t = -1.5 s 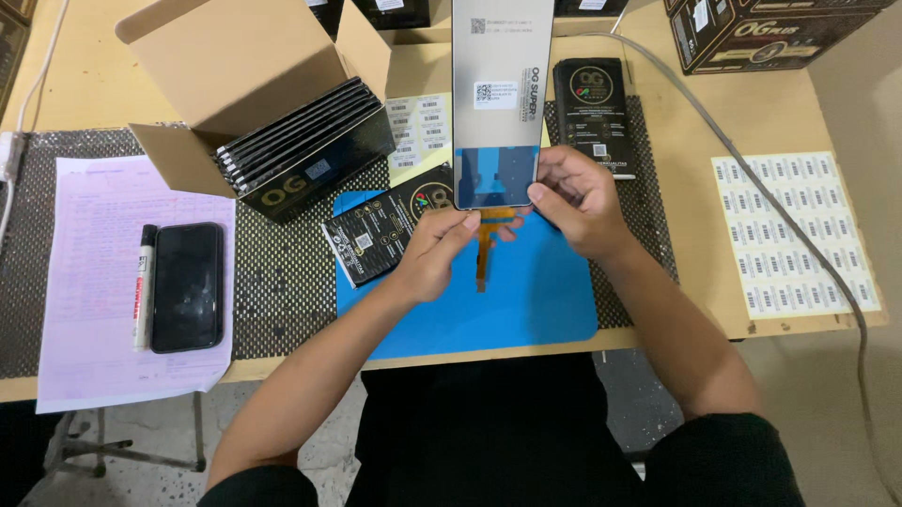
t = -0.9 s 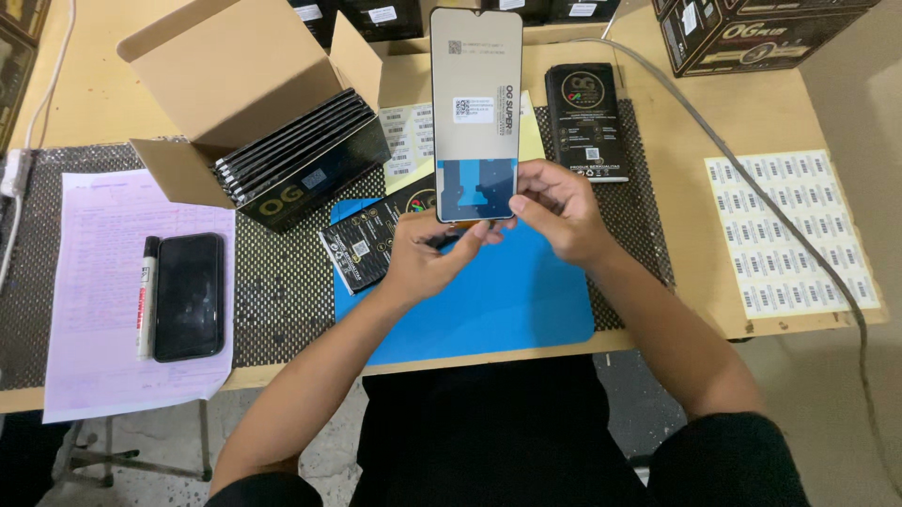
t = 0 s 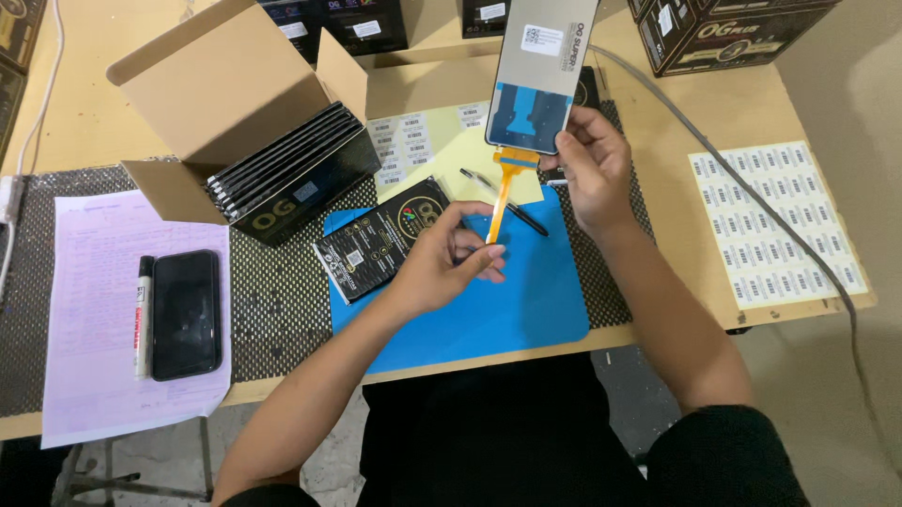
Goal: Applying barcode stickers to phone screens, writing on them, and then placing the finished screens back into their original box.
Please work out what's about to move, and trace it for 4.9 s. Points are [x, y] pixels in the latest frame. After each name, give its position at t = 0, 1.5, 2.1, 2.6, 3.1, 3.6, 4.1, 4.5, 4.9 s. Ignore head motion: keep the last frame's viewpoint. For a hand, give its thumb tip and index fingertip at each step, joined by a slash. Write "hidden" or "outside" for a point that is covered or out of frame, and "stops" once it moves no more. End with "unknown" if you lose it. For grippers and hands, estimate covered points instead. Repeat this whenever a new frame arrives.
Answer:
phone screen with orange flex cable: [541, 56] [512, 82] [523, 78] [524, 88] [510, 85] [421, 137] [331, 124] [330, 128] [299, 125]
black OG screen pouch: [381, 239] [381, 239] [381, 239] [381, 239] [381, 239] [381, 239] [382, 263] [408, 273] [408, 273]
left hand: [500, 255]/[495, 213] [467, 222]/[449, 191] [502, 273]/[504, 270] [511, 301]/[514, 286] [469, 274]/[471, 249] [405, 169]/[416, 149] [320, 150]/[334, 134] [325, 156]/[335, 145] [290, 155]/[307, 147]
right hand: [563, 134]/[554, 113] [536, 153]/[528, 134] [550, 149]/[541, 134] [552, 147]/[543, 128] [537, 157]/[526, 136] [473, 224]/[459, 196] [440, 271]/[440, 264] [415, 210]/[421, 195] [406, 184]/[412, 172]

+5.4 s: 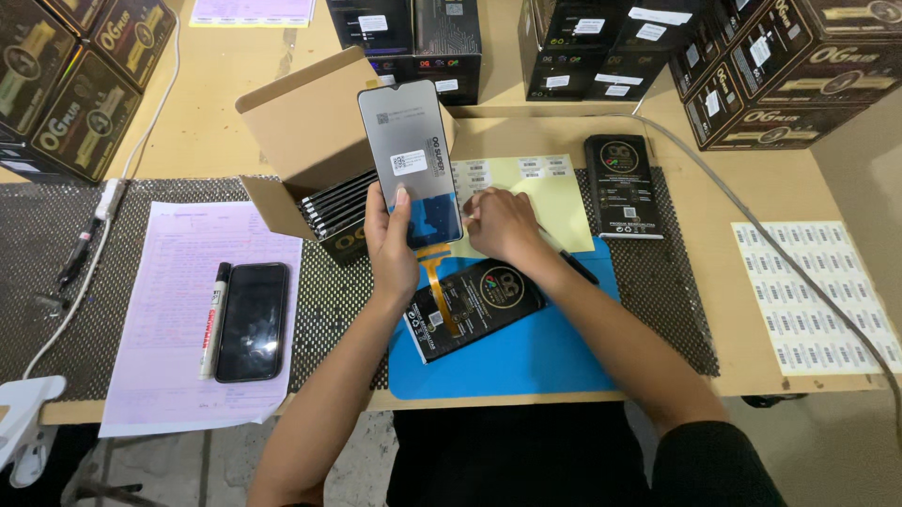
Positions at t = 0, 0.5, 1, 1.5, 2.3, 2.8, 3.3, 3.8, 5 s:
phone screen with orange flex cable: [410, 165] [426, 171] [424, 171] [461, 185] [520, 224] [523, 225] [492, 229] [471, 227] [488, 241]
clear pen with black cap: [567, 256] [567, 256] [567, 256] [567, 256] [567, 256] [567, 256] [567, 256] [563, 238] [600, 271]
small white barcode sticker: hidden hidden hidden [513, 209] [523, 250] [515, 249] [500, 246] [477, 245] [508, 257]
left hand: [402, 189]/[412, 183] [417, 196]/[427, 189] [414, 199]/[430, 190] [460, 218]/[464, 198] [518, 258]/[518, 240] [522, 270]/[517, 258] [490, 233]/[484, 211] [494, 235]/[473, 221] [503, 259]/[490, 222]
right hand: [469, 222]/[474, 220] [472, 230]/[475, 215] [468, 230]/[467, 214] [526, 217]/[522, 206] [530, 243]/[535, 238] [525, 244]/[545, 239] [544, 229]/[534, 212] [571, 271]/[569, 256] [529, 247]/[554, 271]

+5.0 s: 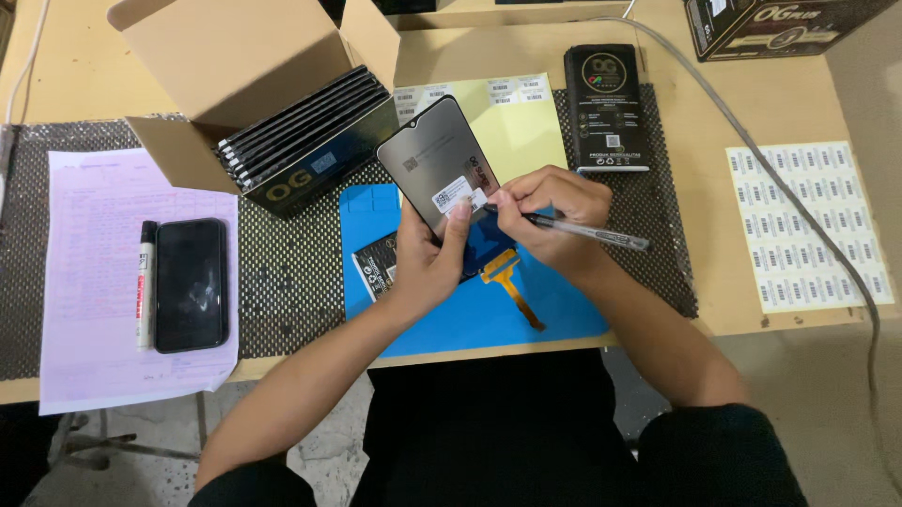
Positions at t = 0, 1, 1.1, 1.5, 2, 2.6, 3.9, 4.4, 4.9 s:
phone screen with orange flex cable: [445, 184] [442, 180] [442, 180] [441, 181] [439, 181] [441, 183] [497, 256] [466, 179] [468, 196]
clear pen with black cap: [567, 227] [561, 230] [561, 229] [561, 232] [562, 236] [519, 165] [521, 158] stops
left hand: [464, 205]/[447, 160] [461, 203]/[446, 166] [460, 203]/[447, 168] [460, 206]/[445, 168] [453, 195]/[443, 161] [432, 185]/[414, 140] [501, 272]/[505, 264] [446, 246]/[455, 150] [466, 200]/[457, 161]
right hand: [492, 190]/[521, 218] [491, 183]/[520, 217] [489, 185]/[519, 219] [493, 184]/[520, 218] [495, 189]/[520, 226] [510, 181]/[528, 152] [463, 273]/[483, 191] [472, 271]/[474, 148] [477, 203]/[459, 205]

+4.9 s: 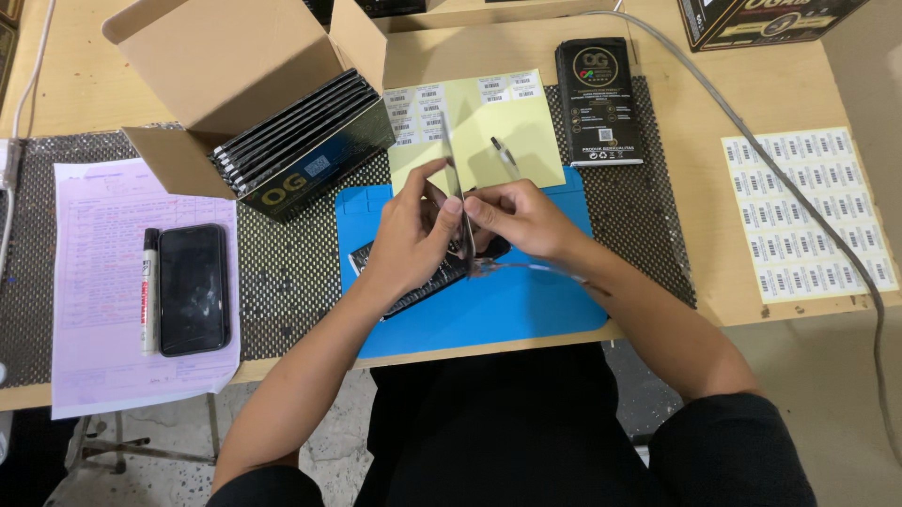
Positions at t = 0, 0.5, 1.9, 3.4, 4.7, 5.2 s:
phone screen with orange flex cable: [458, 194] [448, 168] [457, 192] [514, 118] [573, 75] [493, 134]
small white barcode sticker: hidden [456, 188] hidden [509, 140] [563, 90] [491, 144]
left hand: [454, 198]/[446, 161] [430, 182]/[455, 159] [457, 217]/[439, 143] [495, 227]/[507, 244] [498, 237]/[489, 194] [506, 294]/[505, 211]
right hand: [468, 201]/[451, 204] [477, 188]/[485, 145] [472, 261]/[457, 166] [532, 150]/[552, 74] [578, 104]/[621, 38] [512, 147]/[525, 93]

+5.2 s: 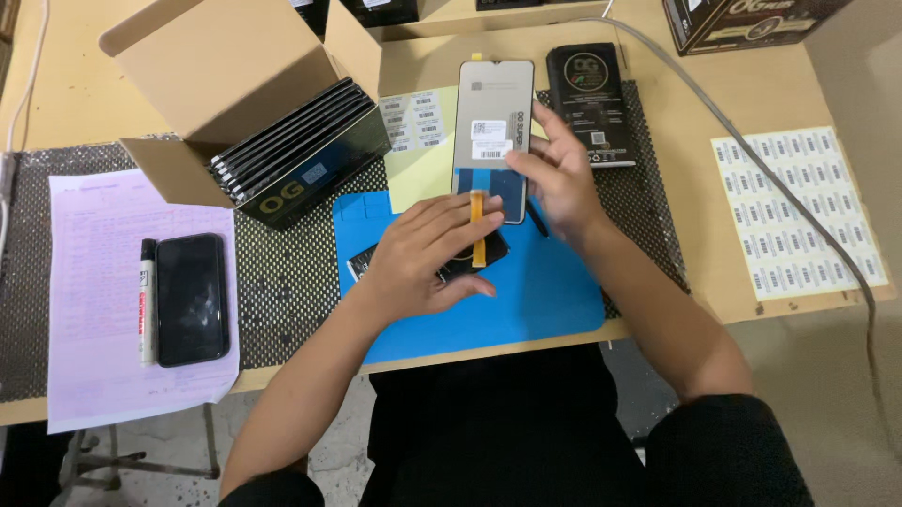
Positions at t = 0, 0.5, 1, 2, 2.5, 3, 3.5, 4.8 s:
phone screen with orange flex cable: [492, 141] [464, 189] [503, 173] [572, 105] [580, 104] [569, 112] [479, 140] hidden
black OG screen pouch: [427, 256] [427, 256] [427, 256] [452, 227] [452, 227] [444, 216] [424, 207] [270, 74]
small white barcode sticker: [490, 151] [464, 189] [507, 183] [567, 129] [577, 124] [566, 132] hidden hidden
left hand: [508, 298]/[506, 216] [482, 237]/[482, 229] [507, 252]/[508, 241] [489, 249]/[442, 157] [488, 242]/[450, 163] [488, 236]/[443, 152] [479, 213]/[412, 131] [243, 113]/[253, 61]
right hand: [510, 153]/[521, 100] [481, 179]/[466, 164] [510, 155]/[526, 110] [596, 78]/[667, 49] [612, 77]/[680, 63] [607, 85]/[672, 72] [491, 156]/[507, 127] [511, 135]/[490, 142]

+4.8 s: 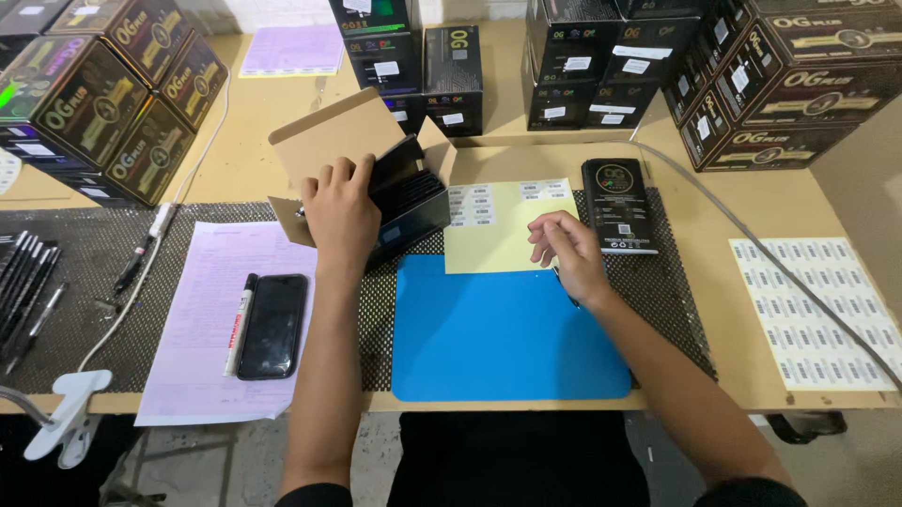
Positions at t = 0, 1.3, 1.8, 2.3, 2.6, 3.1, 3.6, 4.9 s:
black OG screen pouch: [619, 206] [621, 206] [514, 225] [491, 251] [482, 255] [486, 274] [468, 294] [468, 294]
phone screen with orange flex cable: hidden hidden hidden hidden hidden [592, 212] [538, 271] [503, 217]
left hand: [352, 191]/[368, 159] [468, 238]/[463, 225] [520, 283]/[460, 195] [506, 284]/[487, 211] [498, 287]/[509, 233] [501, 314]/[499, 242] [519, 286]/[530, 277] [521, 298]/[522, 306]
right hand: [548, 222]/[531, 227] [621, 210]/[654, 216] [533, 245]/[545, 244] [538, 275]/[525, 249] [523, 257]/[517, 251] [660, 170]/[641, 194] [557, 215]/[552, 226] [539, 273]/[528, 214]

